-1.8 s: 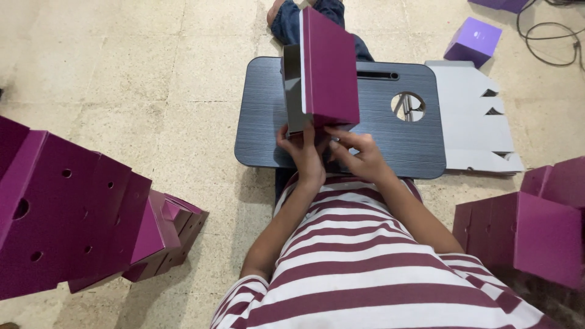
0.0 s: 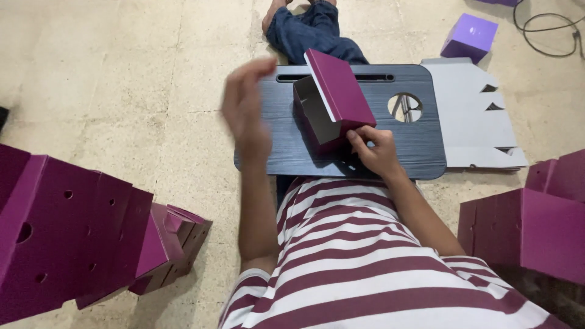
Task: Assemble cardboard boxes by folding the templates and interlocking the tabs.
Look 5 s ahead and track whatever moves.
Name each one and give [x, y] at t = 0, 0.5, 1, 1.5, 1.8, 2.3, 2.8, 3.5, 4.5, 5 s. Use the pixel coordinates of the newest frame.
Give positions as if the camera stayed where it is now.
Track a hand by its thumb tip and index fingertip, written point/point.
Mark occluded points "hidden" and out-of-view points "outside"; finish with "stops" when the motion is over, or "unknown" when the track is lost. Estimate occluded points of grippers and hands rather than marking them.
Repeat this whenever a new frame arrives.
magenta cardboard box with hinged lid: [332, 102] [330, 104] [332, 119] [334, 121] [333, 122] [333, 117] [332, 119] [330, 118] [336, 121] [336, 125]
left hand: [255, 97]/[271, 79] [300, 104]/[285, 86] [295, 109]/[296, 113] [302, 118]/[298, 107] [305, 116]/[288, 102] [293, 106]/[290, 86] [292, 109]/[287, 86] [289, 106]/[286, 84] [301, 124]/[293, 98] [313, 146]/[291, 108]
right hand: [349, 134]/[351, 145] [349, 133]/[350, 145] [365, 128]/[363, 141] [367, 119]/[374, 118] [371, 112]/[376, 114] [384, 86]/[387, 98] [381, 90]/[383, 101] [377, 98]/[380, 107] [375, 121]/[380, 119] [380, 129]/[380, 115]

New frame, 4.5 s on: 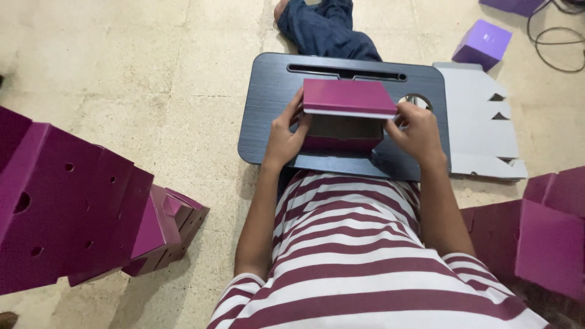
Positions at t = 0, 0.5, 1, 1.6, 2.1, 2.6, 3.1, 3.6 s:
left hand: [311, 115]/[305, 87] [321, 138]/[302, 97] [321, 130]/[318, 108] [319, 134]/[318, 112] [319, 131]/[318, 113] [311, 123]/[317, 109] [313, 123]/[320, 109] [324, 133]/[322, 108]
right hand: [385, 118]/[390, 117] [389, 126]/[391, 112] [388, 126]/[387, 114] [384, 137]/[386, 129] [388, 134]/[386, 129] [389, 131]/[387, 126] [390, 130]/[391, 118] [393, 127]/[388, 121]

